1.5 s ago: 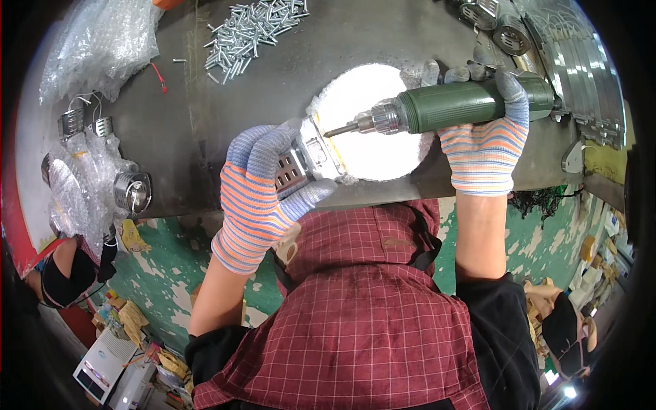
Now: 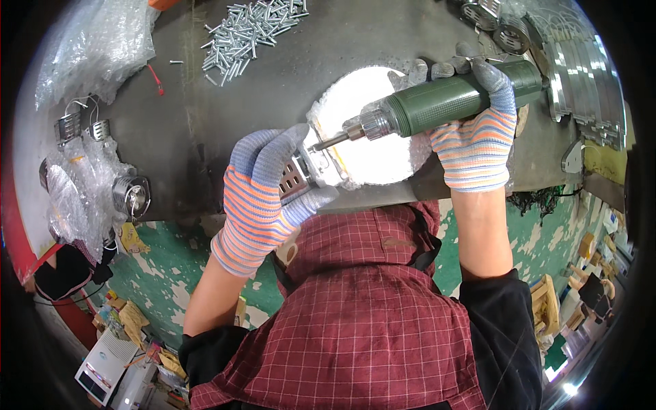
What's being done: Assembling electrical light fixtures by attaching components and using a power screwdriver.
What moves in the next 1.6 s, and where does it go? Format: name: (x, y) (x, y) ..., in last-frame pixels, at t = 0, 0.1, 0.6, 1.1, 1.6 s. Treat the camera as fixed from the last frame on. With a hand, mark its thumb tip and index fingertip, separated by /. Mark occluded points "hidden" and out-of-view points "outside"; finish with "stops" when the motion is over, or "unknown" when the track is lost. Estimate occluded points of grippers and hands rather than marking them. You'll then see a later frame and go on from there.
green power screwdriver: (439, 102) (439, 102) (504, 153) (507, 174) (524, 80)
left hand: (329, 196)/(299, 132) (328, 196)/(299, 132) (312, 188)/(317, 143) (274, 134)/(319, 153) (288, 183)/(288, 161)
right hand: (481, 67)/(462, 50) (479, 65)/(464, 53) (567, 122)/(537, 112) (578, 149)/(531, 94) (522, 115)/(541, 77)

